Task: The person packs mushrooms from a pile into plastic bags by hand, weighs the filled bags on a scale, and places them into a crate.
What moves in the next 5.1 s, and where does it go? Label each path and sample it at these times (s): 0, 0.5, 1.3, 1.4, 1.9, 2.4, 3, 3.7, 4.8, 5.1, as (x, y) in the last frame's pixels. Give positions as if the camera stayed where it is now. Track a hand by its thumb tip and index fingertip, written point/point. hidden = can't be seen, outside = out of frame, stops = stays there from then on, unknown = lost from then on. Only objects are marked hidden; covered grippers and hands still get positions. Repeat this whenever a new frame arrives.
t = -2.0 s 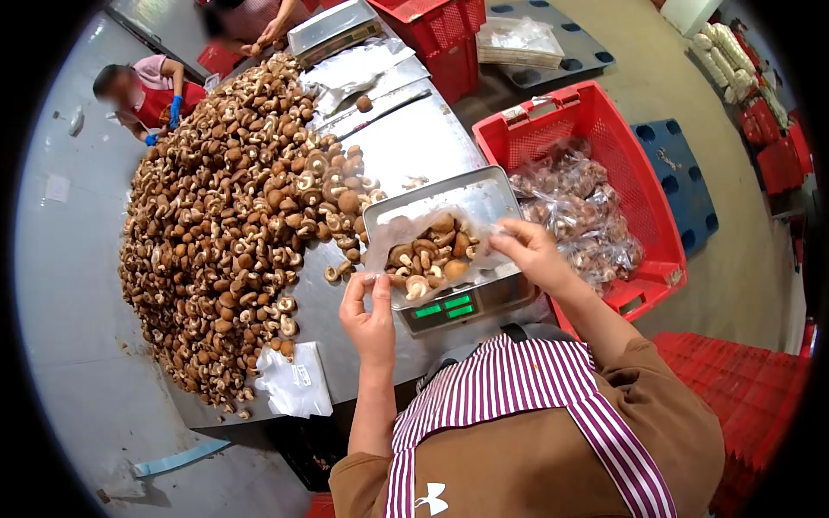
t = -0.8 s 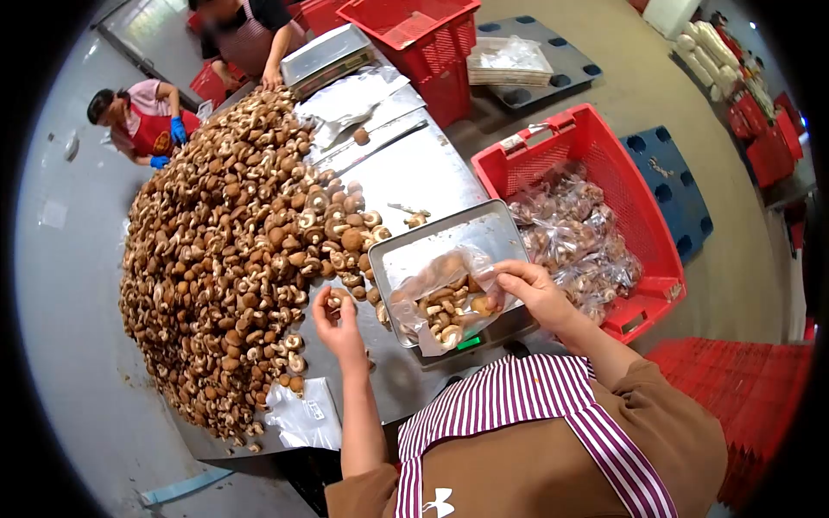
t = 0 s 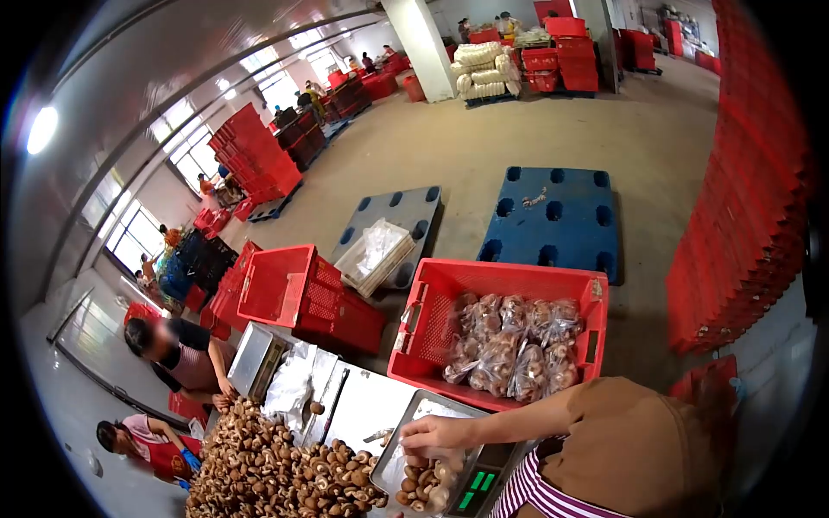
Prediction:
clear plastic bag of mushrooms: (425, 479) (436, 479) (424, 481) (425, 480) (423, 474) (441, 407) (458, 367) hidden hidden hidden
left hand: outside/(398, 515) (413, 497)/(410, 489) (402, 496)/(401, 491) (404, 496)/(408, 492) (369, 491)/(368, 482) (454, 468)/(441, 450) (432, 496)/(428, 487) outside outside outside
right hand: (402, 443)/(402, 454) (393, 485)/(399, 494) (393, 476)/(391, 482) (391, 478)/(392, 483) (434, 487)/(428, 473) (441, 391)/(438, 388) (460, 357)/(453, 353) (404, 415)/(399, 416) outside outside

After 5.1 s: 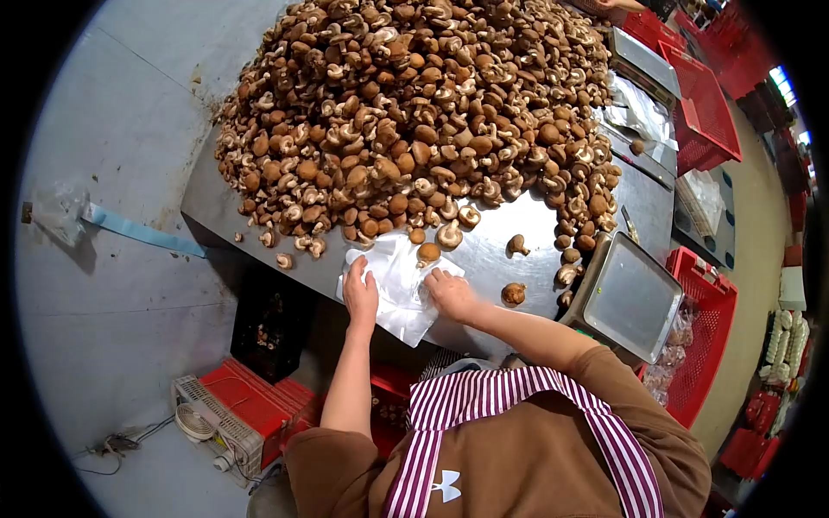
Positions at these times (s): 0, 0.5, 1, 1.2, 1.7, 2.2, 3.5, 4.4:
clear plastic packing bag: (395, 291) (399, 285) (484, 270) (496, 269) (482, 267) (487, 261) (571, 266) (538, 230)
crumpled empty clear plastic bag: hidden hidden hidden hidden hidden (541, 273) (507, 323) (526, 327)
left hand: (369, 274)/(364, 260) (369, 269)/(364, 256) (415, 261)/(417, 264) (447, 268)/(450, 272) (454, 281)/(455, 277) (445, 266)/(440, 255) (508, 374)/(509, 370) (533, 293)/(533, 277)
right hand: (436, 295)/(431, 286) (443, 295)/(440, 292) (510, 312)/(505, 305) (511, 318)/(505, 308) (503, 283)/(513, 266) (505, 279)/(507, 282) (587, 283)/(584, 283) (532, 282)/(531, 280)

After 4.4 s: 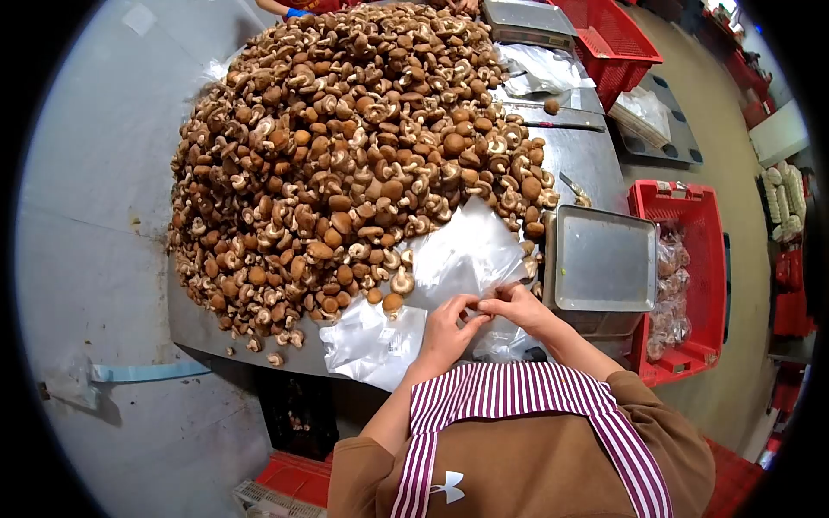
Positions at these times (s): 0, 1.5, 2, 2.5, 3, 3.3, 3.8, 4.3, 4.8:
clear plastic packing bag: (466, 255) (461, 271) (489, 279) (474, 296) (412, 258) (430, 242) (416, 238) stops
left hand: (484, 317)/(478, 302) (423, 297)/(422, 291) (423, 296)/(433, 291) (417, 301)/(430, 294) (354, 257)/(374, 251) (371, 241)/(391, 242) (365, 240)/(379, 240) (358, 232)/(372, 233) (384, 218)/(381, 216)
right hand: (480, 306)/(482, 302) (514, 287)/(509, 292) (555, 231)/(538, 221) (514, 263)/(505, 263) (447, 208)/(438, 221) (464, 186)/(464, 199) (443, 189)/(447, 196) (440, 193)/(448, 195) (422, 197)/(431, 186)

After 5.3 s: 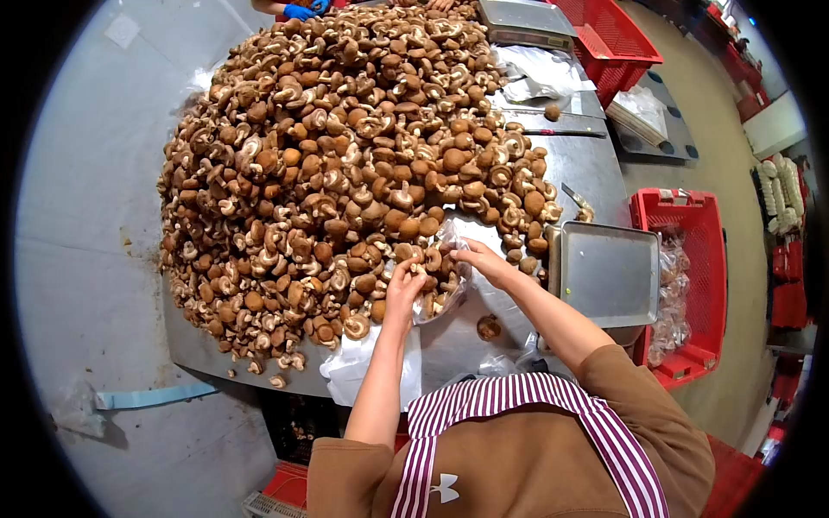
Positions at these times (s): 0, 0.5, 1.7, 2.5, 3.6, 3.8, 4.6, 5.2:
clear plastic packing bag: (438, 278) (461, 311) (465, 331) (448, 347) (460, 336) (465, 332) (464, 312) (639, 283)
brown shiitake mushroom: hidden (447, 307) (449, 348) (266, 435) hidden hidden hidden hidden
brown shiitake mushroom: hidden (356, 326) (356, 326) (356, 326) (395, 318) (441, 330) hidden hidden
left hand: (424, 275)/(420, 258) (462, 337)/(461, 318) (452, 365)/(457, 347) (277, 433)/(271, 436) (400, 325)/(389, 311) (451, 336)/(432, 311) (401, 321)/(410, 318) (546, 279)/(563, 278)
right hand: (451, 255)/(441, 246) (485, 293)/(473, 291) (493, 329)/(491, 311) (483, 320)/(480, 321) (505, 297)/(505, 305) (501, 292)/(501, 299) (519, 292)/(516, 296) (704, 267)/(700, 269)

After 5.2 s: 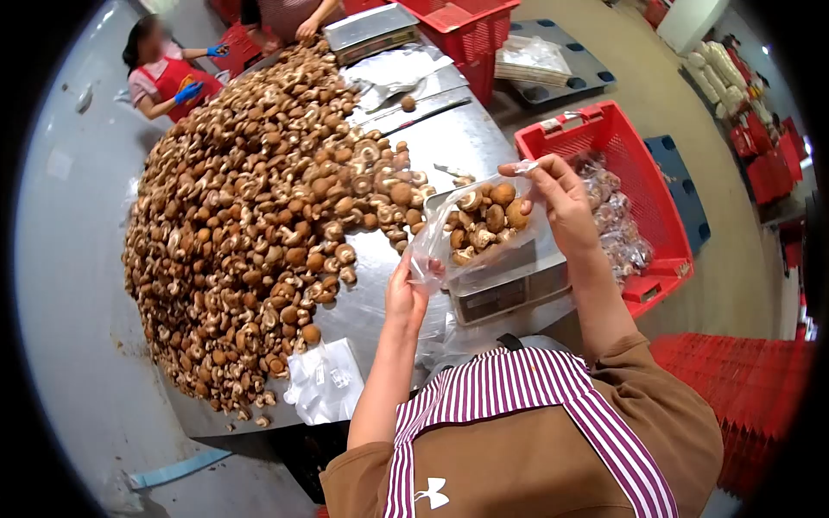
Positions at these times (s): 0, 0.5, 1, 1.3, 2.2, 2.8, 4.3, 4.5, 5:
clear plastic packing bag: (479, 224) (494, 223) (504, 221) (501, 225) (487, 223) (504, 212) (536, 229) (543, 228) (514, 229)
left hand: (401, 257)/(419, 251) (428, 251)/(427, 242) (477, 247)/(424, 215) (436, 262)/(413, 240) (346, 274)/(342, 273) (473, 237)/(446, 209) (504, 227)/(504, 229) (533, 235)/(533, 233) (446, 223)/(439, 220)
right hand: (536, 172)/(530, 177) (573, 200)/(567, 187) (532, 256)/(547, 198) (558, 219)/(555, 195) (546, 216)/(541, 205) (543, 213)/(541, 211) (537, 219)/(519, 208) (522, 214)/(504, 218) (520, 245)/(516, 245)

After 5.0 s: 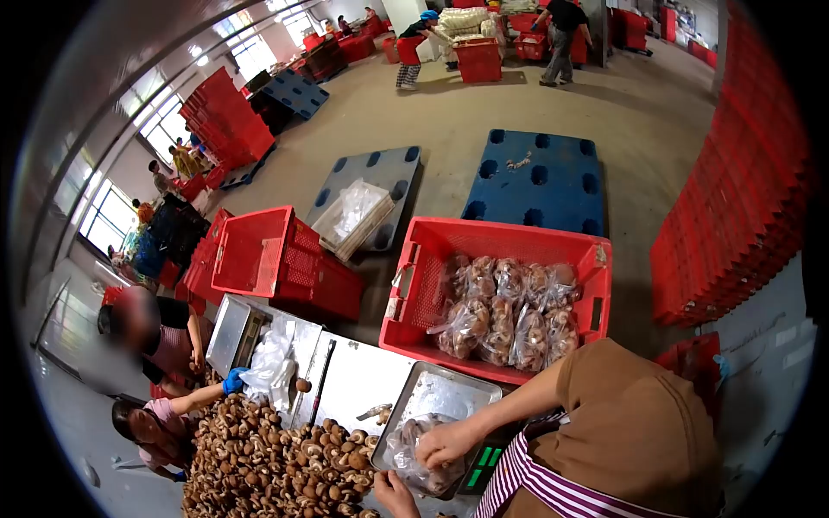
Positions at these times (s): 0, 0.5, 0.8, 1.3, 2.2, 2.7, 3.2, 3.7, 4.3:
clear plastic packing bag: (422, 456) (427, 457) (429, 457) (426, 457) (439, 383) (442, 340) (465, 336) stops
left hand: (390, 472)/(386, 470) (376, 485)/(377, 478) (388, 483)/(388, 476) (396, 479)/(393, 479) (416, 455)/(410, 445) (421, 459)/(419, 452) (431, 467)/(429, 458) (444, 473)/(443, 467) (462, 496)/(464, 496)
right hand: (431, 470)/(432, 466) (404, 464)/(399, 470) (401, 460)/(404, 463) (425, 468)/(428, 458) (433, 367)/(418, 358) (424, 336)/(422, 331) (450, 330)/(457, 319) (465, 336)/(462, 321) (453, 368)/(450, 364)

